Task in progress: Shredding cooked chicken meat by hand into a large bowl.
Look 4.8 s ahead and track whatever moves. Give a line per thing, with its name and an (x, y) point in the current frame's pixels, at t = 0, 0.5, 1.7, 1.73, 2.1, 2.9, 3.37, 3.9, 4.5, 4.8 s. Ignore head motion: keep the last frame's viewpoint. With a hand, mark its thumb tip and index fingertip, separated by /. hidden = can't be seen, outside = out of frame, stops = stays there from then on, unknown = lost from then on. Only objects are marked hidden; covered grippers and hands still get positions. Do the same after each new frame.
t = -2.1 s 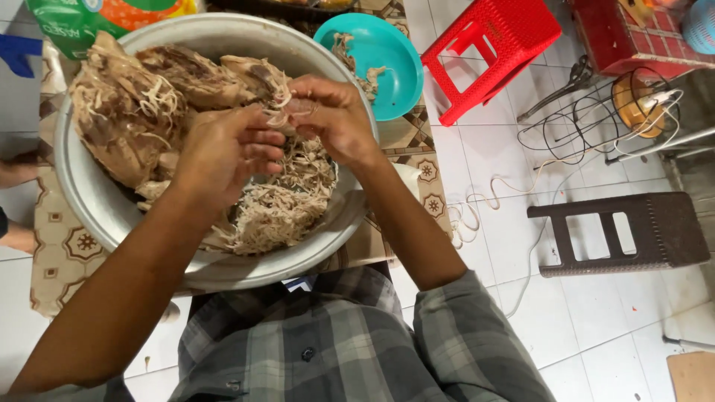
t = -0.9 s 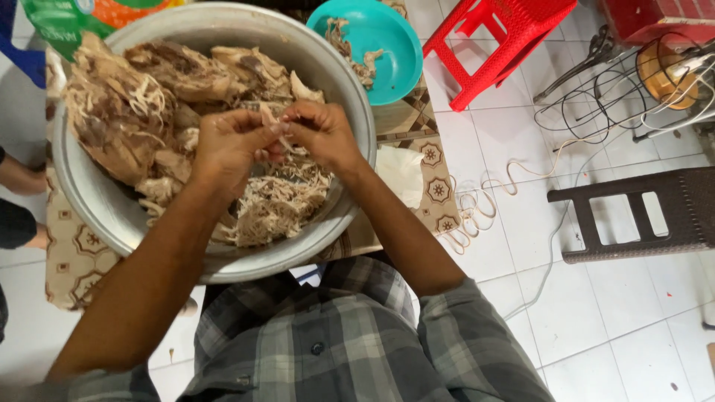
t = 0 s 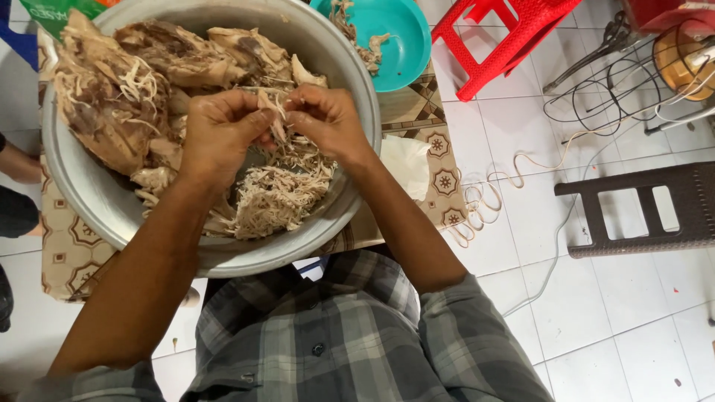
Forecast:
small strip of cooked chicken: (271, 114) (272, 115) (271, 114) (272, 113) (266, 110) (255, 100) (261, 103) (271, 105) (276, 112) (278, 112)
left hand: (270, 110)/(271, 112) (273, 118)/(274, 123) (274, 119)/(272, 130) (275, 120)/(273, 131) (270, 119)/(268, 131) (259, 115)/(254, 129) (269, 116)/(269, 123) (283, 114)/(281, 123) (284, 123)/(275, 139) (282, 124)/(281, 136)
right hand: (278, 114)/(278, 113) (292, 117)/(291, 110) (285, 115)/(286, 120) (284, 116)/(286, 123) (302, 104)/(297, 114) (310, 110)/(320, 121) (291, 102)/(305, 119) (282, 109)/(295, 124) (287, 120)/(293, 129) (290, 114)/(300, 122)

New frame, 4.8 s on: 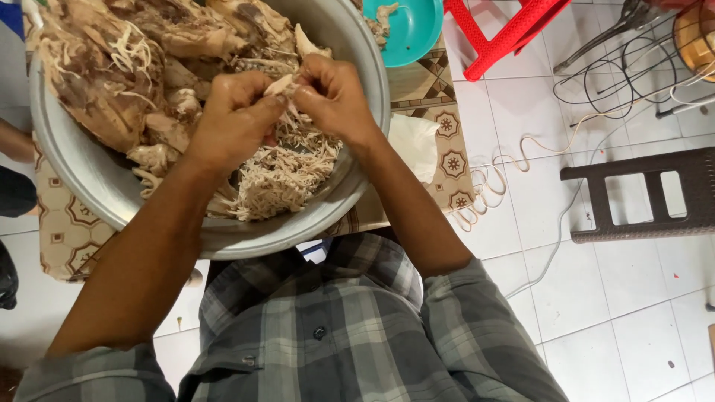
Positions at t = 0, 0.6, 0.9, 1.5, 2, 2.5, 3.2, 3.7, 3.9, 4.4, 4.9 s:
small strip of cooked chicken: (280, 86) (281, 87) (264, 77) (282, 81) (283, 81) (274, 73) (274, 72) (272, 86) (259, 86) (269, 93) (250, 80)
left hand: (285, 100)/(284, 112) (284, 100)/(285, 112) (275, 90)/(270, 104) (283, 95)/(281, 100) (286, 95)/(285, 97) (279, 86)/(276, 96) (273, 86)/(274, 92) (267, 104)/(267, 116) (264, 95)/(260, 110) (269, 108)/(272, 115) (251, 88)/(256, 102)
right hand: (294, 88)/(304, 98) (290, 91)/(296, 104) (309, 77)/(314, 92) (290, 92)/(297, 105) (284, 92)/(291, 106) (293, 89)/(293, 96) (289, 82)/(293, 87) (294, 92)/(294, 92) (303, 92)/(299, 92) (268, 102)/(277, 106) (282, 87)/(281, 86)

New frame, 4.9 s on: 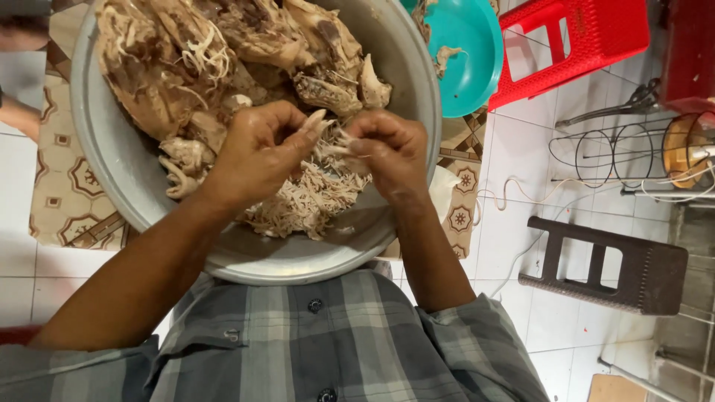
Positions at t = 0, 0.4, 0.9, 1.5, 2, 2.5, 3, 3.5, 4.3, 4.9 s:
small strip of cooked chicken: (317, 122) (330, 145) (330, 148) (322, 159) (319, 139) (322, 139) (326, 139) hidden hidden hidden
left hand: (316, 130)/(314, 140) (325, 156)/(324, 161) (325, 159)/(331, 159) (312, 157)/(312, 156) (318, 150)/(318, 151) (320, 148)/(320, 158) (311, 142)/(316, 151) (306, 180)/(317, 180) (311, 131)/(312, 136) (310, 126)/(312, 131)
right hand: (348, 140)/(346, 137) (329, 145)/(330, 148) (328, 151)/(331, 145) (332, 158)/(333, 158) (328, 149)/(329, 139) (324, 148)/(326, 142) (343, 142)/(339, 142) (371, 219)/(339, 202) (371, 104)/(369, 68) (368, 197)/(373, 195)

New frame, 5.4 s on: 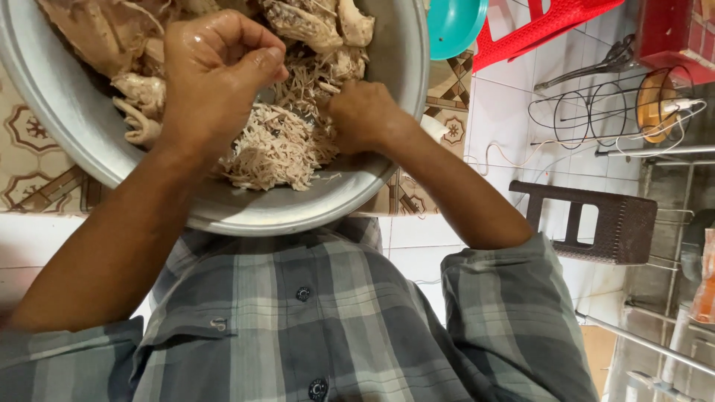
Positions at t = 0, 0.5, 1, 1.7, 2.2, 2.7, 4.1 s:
stringy clump of cooked chicken: hidden (322, 114) (317, 96) (322, 94) (316, 83) (318, 86) (319, 78)
left hand: (285, 47)/(285, 52) (293, 69)/(295, 74) (319, 106)/(312, 107) (319, 103)/(307, 110) (305, 82)/(296, 96) (319, 95)/(309, 111) (311, 81)/(308, 105)
right hand: (348, 131)/(334, 123) (344, 123)/(344, 127) (328, 101)/(328, 111) (338, 105)/(332, 101) (345, 86)/(349, 88) (327, 98)/(334, 103) (346, 86)/(351, 94)

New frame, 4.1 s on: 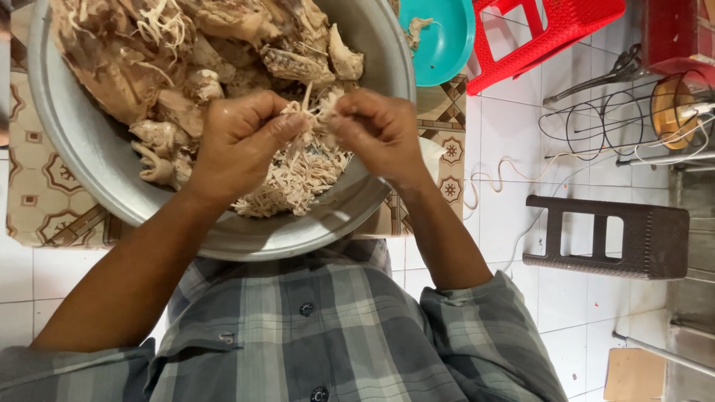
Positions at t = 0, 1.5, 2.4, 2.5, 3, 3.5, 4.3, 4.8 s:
pale pointed chicken chunk: (345, 57) (341, 53) (304, 35) (302, 33) (325, 39) (317, 50) (305, 32) (314, 70)
left hand: (299, 116)/(298, 137) (301, 177)/(290, 174) (293, 34)/(297, 22) (289, 37)/(287, 10) (318, 74)/(317, 21) (323, 85)/(318, 33) (306, 77)/(301, 19) (325, 109)/(313, 80)
right hand: (331, 118)/(335, 125) (337, 74)/(338, 44) (301, 57)/(304, 29) (307, 61)/(308, 15) (333, 39)/(341, 7) (319, 56)/(316, 29) (328, 62)/(328, 40) (311, 82)/(312, 72)

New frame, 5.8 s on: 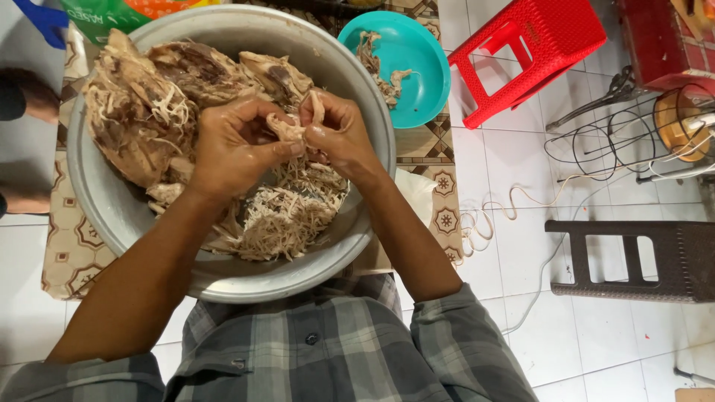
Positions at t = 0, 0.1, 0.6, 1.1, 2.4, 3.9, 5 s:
pale pointed chicken chunk: (290, 127) (289, 125) (293, 121) (254, 46) (245, 60) stops
pale torn slice of chicken: hidden hidden hidden (327, 100) (291, 129) (280, 131) (297, 132)
left hand: (304, 151)/(293, 125) (303, 146)/(290, 119) (304, 135)/(287, 106) (239, 41)/(244, 48) (280, 124)/(282, 117) (277, 135)/(279, 135) (293, 144)/(297, 146)
right hand: (299, 131)/(300, 128) (298, 132)/(295, 122) (310, 123)/(309, 114) (322, 109)/(317, 104) (300, 115)/(280, 84) (333, 138)/(333, 139) (303, 142)/(303, 149)

